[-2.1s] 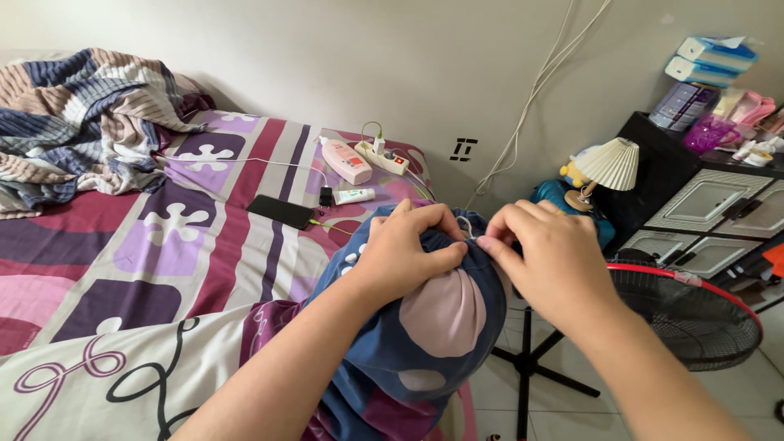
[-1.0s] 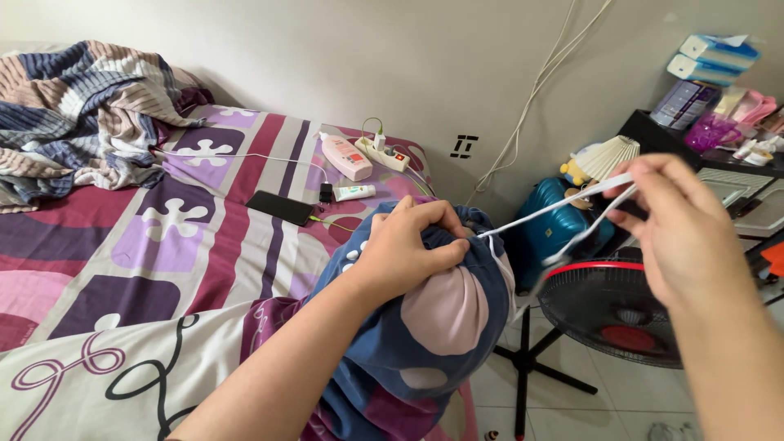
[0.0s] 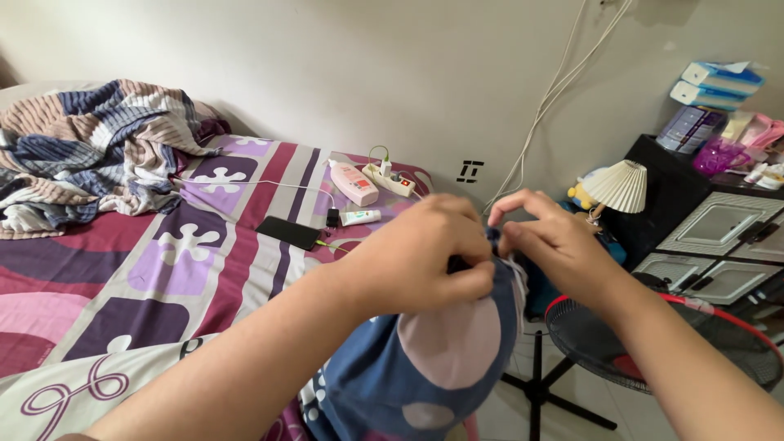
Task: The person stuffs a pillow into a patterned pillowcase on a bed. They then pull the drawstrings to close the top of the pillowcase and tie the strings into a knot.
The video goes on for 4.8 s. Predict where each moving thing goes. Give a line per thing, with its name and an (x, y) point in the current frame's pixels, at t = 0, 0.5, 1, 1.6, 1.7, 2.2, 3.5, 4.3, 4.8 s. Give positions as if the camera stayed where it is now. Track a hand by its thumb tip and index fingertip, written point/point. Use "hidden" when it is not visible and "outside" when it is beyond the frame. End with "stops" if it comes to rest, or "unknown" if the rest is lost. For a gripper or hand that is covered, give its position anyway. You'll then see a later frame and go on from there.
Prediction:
patterned bolster pillowcase: (398, 365) (395, 362) (392, 346) (393, 361) (385, 367) (407, 360) (502, 322) (391, 390) (395, 403)
beige bolster pillow: hidden hidden (455, 241) (442, 266) (446, 269) (490, 291) (519, 316) (414, 357) (352, 325)
left hand: (486, 278)/(473, 276) (506, 263)/(479, 270) (411, 254)/(402, 255) (387, 296)/(401, 228) (401, 298)/(414, 241) (440, 275)/(433, 264) (543, 247)/(540, 223) (429, 394)/(358, 390) (388, 353)/(298, 361)
right hand: (509, 228)/(504, 245) (481, 251)/(475, 247) (512, 257)/(483, 209) (523, 317)/(481, 232) (525, 315)/(486, 237) (498, 280)/(528, 295) (498, 264)/(493, 267) (478, 392)/(458, 385) (383, 286)/(369, 272)

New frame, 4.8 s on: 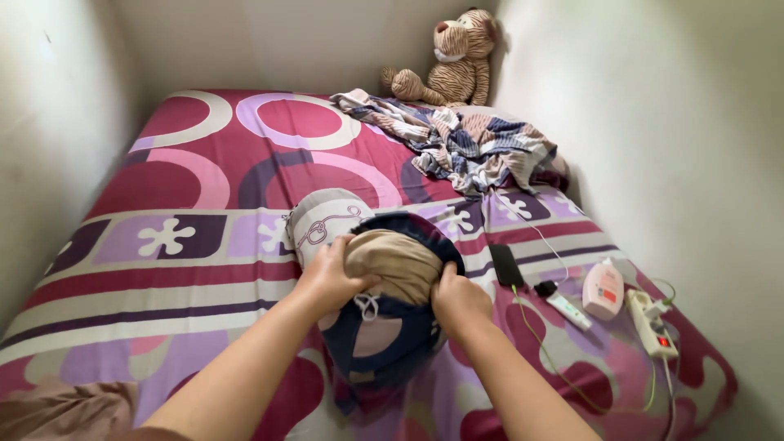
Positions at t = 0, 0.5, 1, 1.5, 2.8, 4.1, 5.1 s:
patterned bolster pillowcase: (361, 318) (391, 311) (392, 337) (376, 265) (456, 216) (450, 238) (424, 228)
beige bolster pillow: (392, 263) (409, 262) (416, 273) (466, 261) (620, 230) (519, 248) (497, 279)
left hand: (377, 282)/(351, 234) (400, 309)/(372, 229) (412, 320)/(385, 245) (403, 324)/(409, 297) (373, 218)/(380, 231) (462, 281)/(480, 268) (426, 295)/(427, 283)
right hand: (438, 279)/(449, 272) (460, 261)/(443, 250) (386, 298)/(386, 252) (481, 234)/(506, 222) (662, 211)/(615, 209) (530, 247)/(575, 231) (518, 250)/(532, 260)

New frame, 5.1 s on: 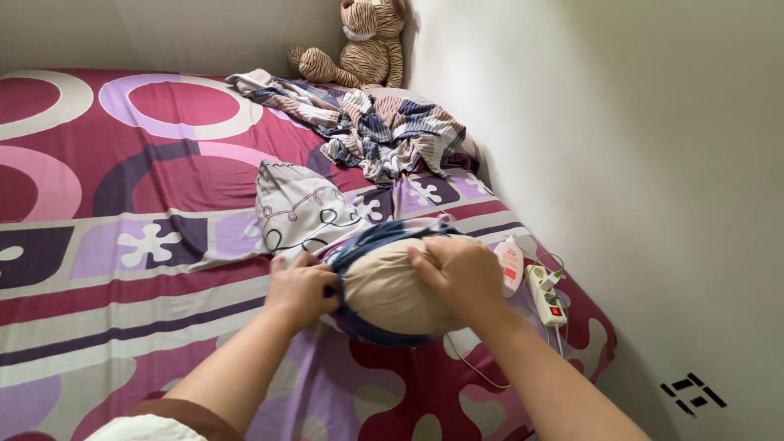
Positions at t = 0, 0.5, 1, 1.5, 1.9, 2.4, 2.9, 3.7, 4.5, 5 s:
patterned bolster pillowcase: (325, 233) (314, 201) (305, 238) (361, 285) (288, 257) (267, 241) (242, 252) (196, 274) (249, 262) (235, 266)
beige bolster pillow: (392, 288) (350, 291) (355, 318) (305, 258) (163, 245) (67, 285) (18, 344) outside (39, 422) outside
left hand: (332, 305)/(333, 291) (310, 240)/(319, 235) (379, 324)/(355, 250) (318, 253)/(289, 192) (110, 218)/(74, 209) outside outside outside outside (69, 340)/(55, 382)
right hand: (410, 256)/(427, 264) (321, 235)/(334, 238) (379, 196)/(376, 203) (369, 227)/(371, 204) (302, 253)/(306, 236) (161, 223)/(167, 203) (180, 242)/(184, 247) (144, 367)/(157, 350) (175, 287)/(165, 281) (131, 307)/(137, 300)

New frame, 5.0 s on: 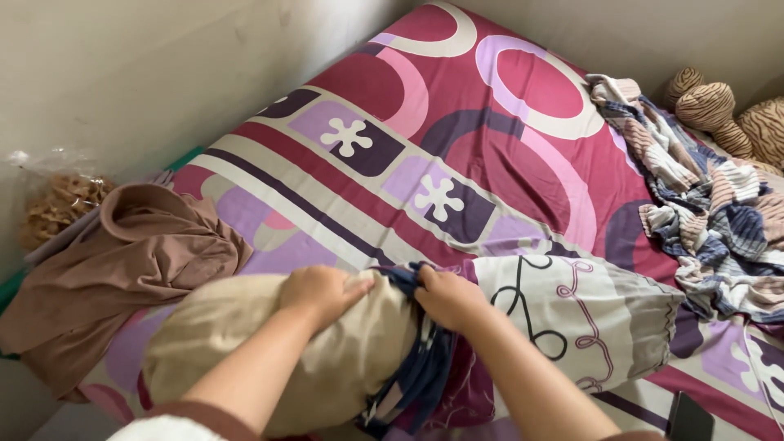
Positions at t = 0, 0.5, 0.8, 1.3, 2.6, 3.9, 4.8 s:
patterned bolster pillowcase: (514, 331) (529, 338) (534, 359) (568, 421) (531, 411) (539, 303) (536, 397)
beige bolster pillow: (282, 349) (288, 303) (294, 328) (288, 381) (292, 347) (294, 276) (284, 354)
left hand: (372, 284)/(342, 297) (378, 266)/(346, 263) (312, 275)/(296, 284) (373, 344)/(346, 311) (371, 306)/(355, 278) (398, 334)/(400, 305) (431, 395)/(406, 311)
right hand: (419, 287)/(423, 279) (441, 254)/(439, 257) (493, 298)/(493, 297) (423, 334)/(439, 338) (482, 340)/(499, 295) (493, 274)/(491, 260) (464, 375)/(475, 346)

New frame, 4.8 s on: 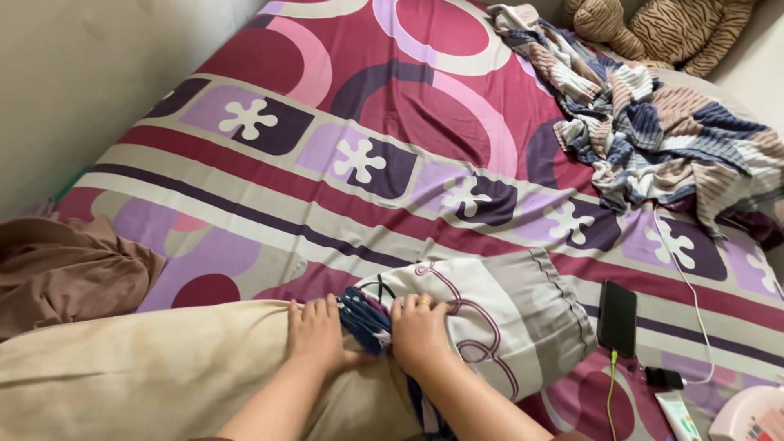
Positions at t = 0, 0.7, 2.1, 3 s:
patterned bolster pillowcase: (472, 325) (475, 283) (472, 303) (492, 301)
beige bolster pillow: (196, 374) (218, 335) (237, 341) (277, 327)
left hand: (370, 359)/(325, 288) (304, 281)/(269, 240) (394, 319)/(379, 296) (358, 323)/(353, 288)
right hand: (401, 329)/(403, 298) (474, 227)/(472, 211) (456, 252)/(471, 245) (510, 235)/(513, 232)

